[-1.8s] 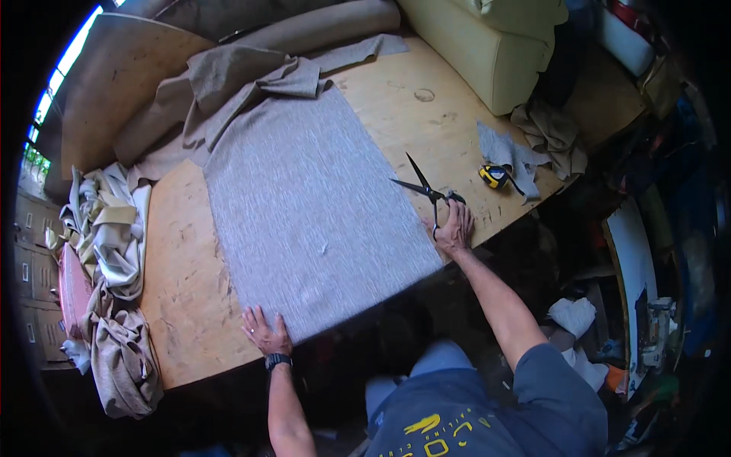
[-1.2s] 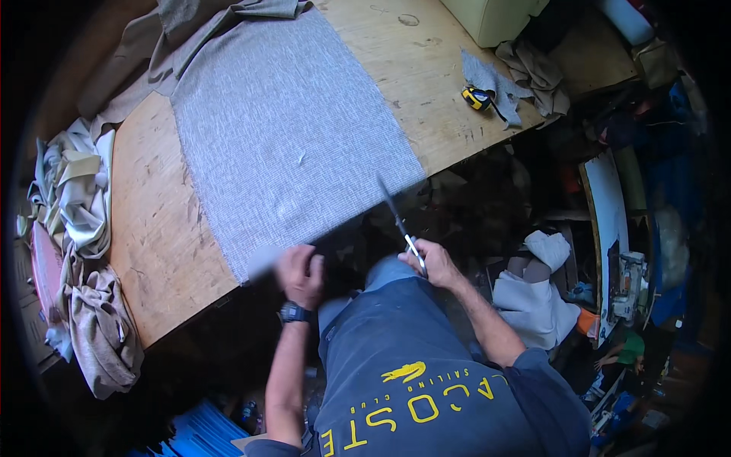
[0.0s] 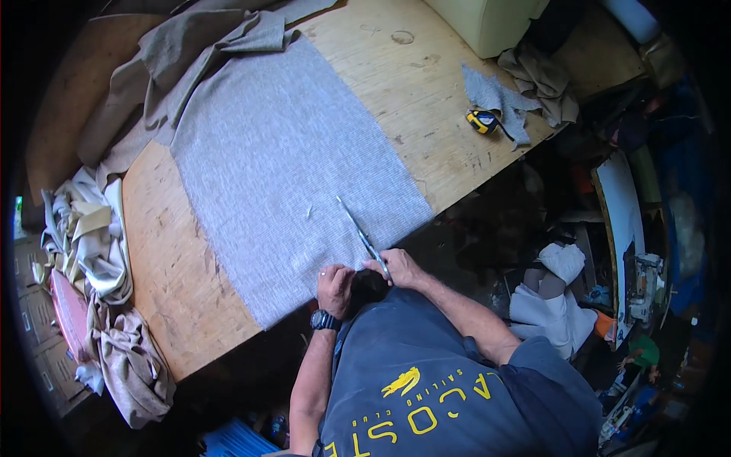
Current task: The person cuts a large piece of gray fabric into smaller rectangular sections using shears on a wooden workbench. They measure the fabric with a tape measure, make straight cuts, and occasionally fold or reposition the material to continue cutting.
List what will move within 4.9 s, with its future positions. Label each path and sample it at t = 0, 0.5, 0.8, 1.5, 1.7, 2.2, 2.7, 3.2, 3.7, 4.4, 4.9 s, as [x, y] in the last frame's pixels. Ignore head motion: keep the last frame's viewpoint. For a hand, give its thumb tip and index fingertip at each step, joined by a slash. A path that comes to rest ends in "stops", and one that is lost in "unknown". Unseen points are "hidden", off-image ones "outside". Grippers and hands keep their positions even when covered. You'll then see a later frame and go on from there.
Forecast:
large metal shears: [363, 236] [360, 238] [351, 220] [338, 198] [331, 186] [321, 168] [304, 138] [297, 124] [287, 108] [281, 93] [300, 147]
left hand: [352, 275]/[350, 274] [357, 287]/[354, 286] [320, 252]/[303, 239] [317, 251]/[287, 233] [318, 252]/[287, 233] [320, 256]/[290, 238] unknown
right hand: [364, 264]/[384, 274] [359, 263]/[378, 273] [348, 246]/[373, 259] [334, 223]/[356, 235] [327, 209]/[349, 223] [316, 189]/[338, 206] [300, 160]/[322, 175] [291, 141]/[313, 155] [280, 122]/[298, 135] [272, 106]/[291, 115] [301, 173]/[326, 186]

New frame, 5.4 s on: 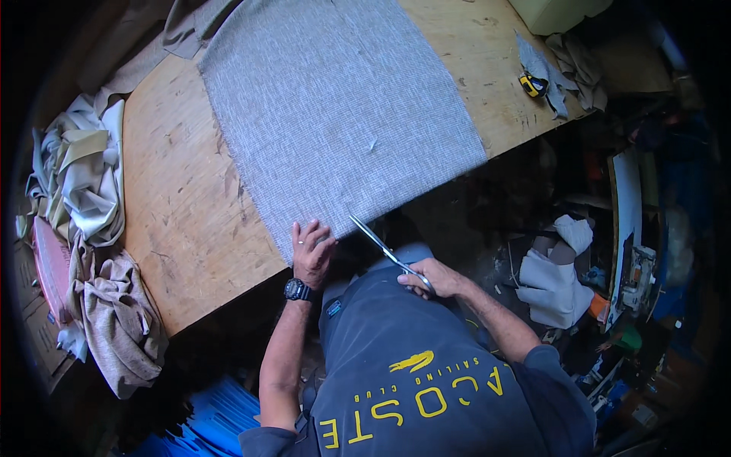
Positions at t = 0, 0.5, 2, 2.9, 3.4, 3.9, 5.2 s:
large metal shears: [387, 251] [367, 234] [320, 149] [300, 97] [291, 79] [282, 65] [453, 123]
large gray fabric piece: [331, 109] [331, 103] [332, 100] [332, 100] [332, 100] [332, 100] [313, 84]
left hand: [333, 246]/[332, 237] [320, 237]/[316, 234] [281, 198]/[260, 181] [286, 203]/[264, 184] [287, 205]/[265, 186] unknown
right hand: [397, 278]/[416, 290] [367, 262]/[385, 273] [316, 175]/[339, 190] [295, 120]/[315, 138] [284, 99]/[305, 111] [273, 80]/[294, 95] [463, 151]/[465, 144]

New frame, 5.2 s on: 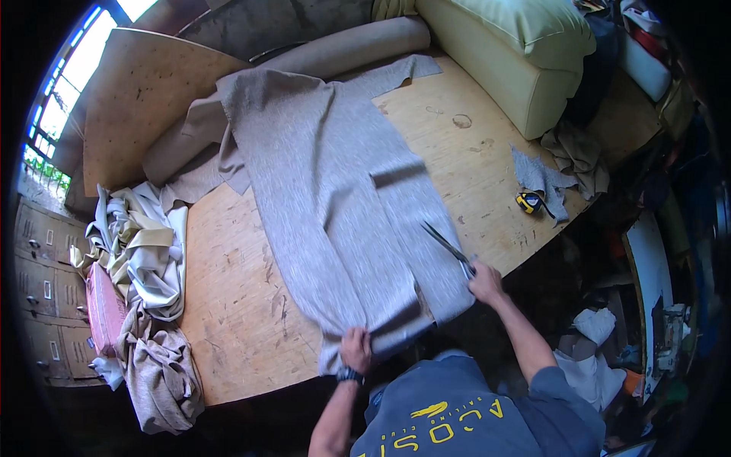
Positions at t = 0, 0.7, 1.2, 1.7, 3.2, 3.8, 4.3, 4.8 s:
large metal shears: [459, 256] [461, 254] [462, 252] [477, 282] [432, 175] [430, 177] [424, 172] [445, 221]
large gray fabric piece: [348, 217] [338, 231] [336, 241] [341, 246] [334, 249] [331, 250] [334, 244] [334, 244]
left hand: [366, 334]/[364, 334] [368, 328]/[356, 310] [376, 359]/[358, 340] [356, 361]/[335, 346] [242, 225]/[225, 233] [306, 172]/[303, 163] [326, 230]/[315, 214] [312, 324]/[292, 313]
right hand: [469, 280]/[471, 273] [470, 277]/[474, 272] [478, 277]/[479, 269] [479, 307]/[489, 302] [426, 197]/[448, 179] [426, 199]/[448, 179] [421, 195]/[444, 177] [441, 250]/[455, 251]

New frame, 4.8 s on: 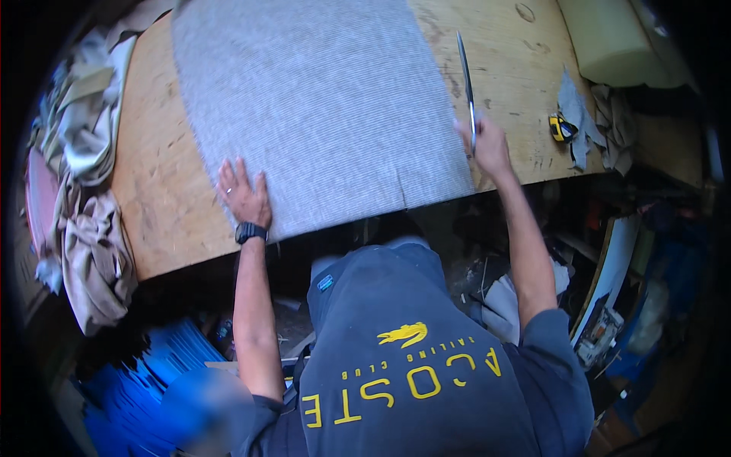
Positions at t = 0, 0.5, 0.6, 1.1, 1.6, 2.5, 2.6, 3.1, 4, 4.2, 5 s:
large metal shears: [469, 96] [422, 233] [416, 219] [402, 194] [394, 168] [373, 113] [371, 110] [360, 80] [344, 33] [338, 24] outside
left hand: [260, 175]/[238, 159] [267, 150]/[244, 138] stops
right hand: [452, 125]/[466, 134] [421, 263]/[432, 275] [412, 249]/[422, 261] [395, 224]/[410, 230] [386, 199]/[404, 208] [366, 138]/[387, 158] [365, 135]/[385, 155] [352, 105]/[372, 124] [334, 53]/[355, 70] [328, 39]/[345, 62] [311, 2]/[331, 18]

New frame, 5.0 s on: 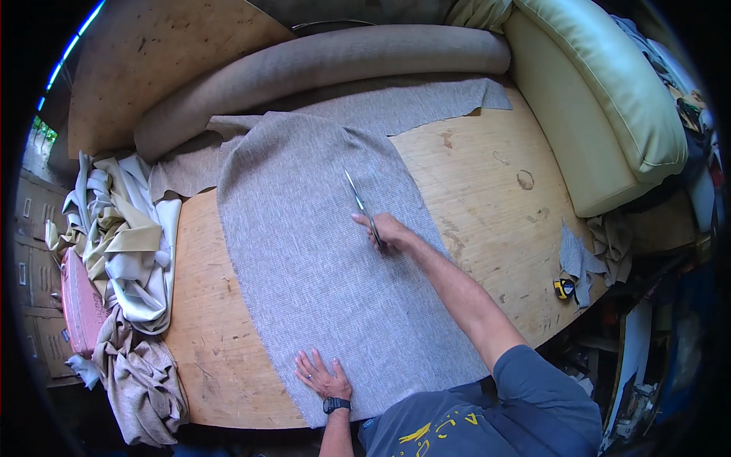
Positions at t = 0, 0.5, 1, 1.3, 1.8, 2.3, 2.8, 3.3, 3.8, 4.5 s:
large metal shears: [361, 205] [366, 213] [437, 402] [417, 433] [393, 439] [379, 413] [378, 414] [371, 401] [360, 383] [346, 354]
large gray fabric piece: [331, 257] [331, 257] [369, 272] [363, 263] [354, 268] [352, 257] [353, 262] [355, 253] stops
left hand: [334, 362]/[313, 351] [335, 357]/[312, 345] [315, 413]/[318, 408] [345, 408]/[340, 401] [339, 437]/[342, 425] [343, 435]/[345, 425] [343, 433]/[344, 426] [333, 430]/[327, 423] [303, 359]/[285, 343] [307, 363]/[286, 347]
right hand: [353, 218]/[372, 234] [357, 225]/[376, 239] [428, 419]/[436, 422] [415, 456]/[426, 456] outside/[407, 456] [377, 435]/[389, 433] [375, 435]/[387, 436] [368, 420]/[383, 425] [356, 403]/[372, 409] [340, 373]/[359, 383]

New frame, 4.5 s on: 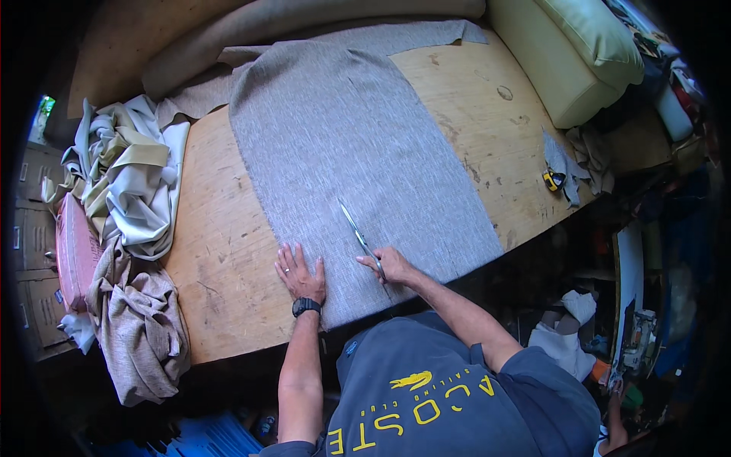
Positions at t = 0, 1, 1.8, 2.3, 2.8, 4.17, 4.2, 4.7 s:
large metal shears: [360, 236] [341, 198] [327, 165] [315, 145] [307, 127] [483, 219] [491, 232] [507, 226]
large gray fabric piece: [354, 177] [354, 177] [354, 177] [354, 177] [354, 177] [339, 178] [342, 177] [345, 198]
left hand: [318, 261]/[296, 245] [321, 268]/[300, 251] [323, 271]/[303, 253] [324, 273]/[303, 255] [325, 275]/[305, 258] [311, 308]/[309, 305] [310, 326]/[308, 323] [407, 276]/[401, 264]
right hand: [355, 257]/[375, 271] [339, 220]/[356, 235] [322, 184]/[340, 198] [309, 159]/[325, 175] [302, 144]/[319, 156] [489, 236]/[492, 232] [496, 249]/[499, 245] [497, 249]/[506, 248]

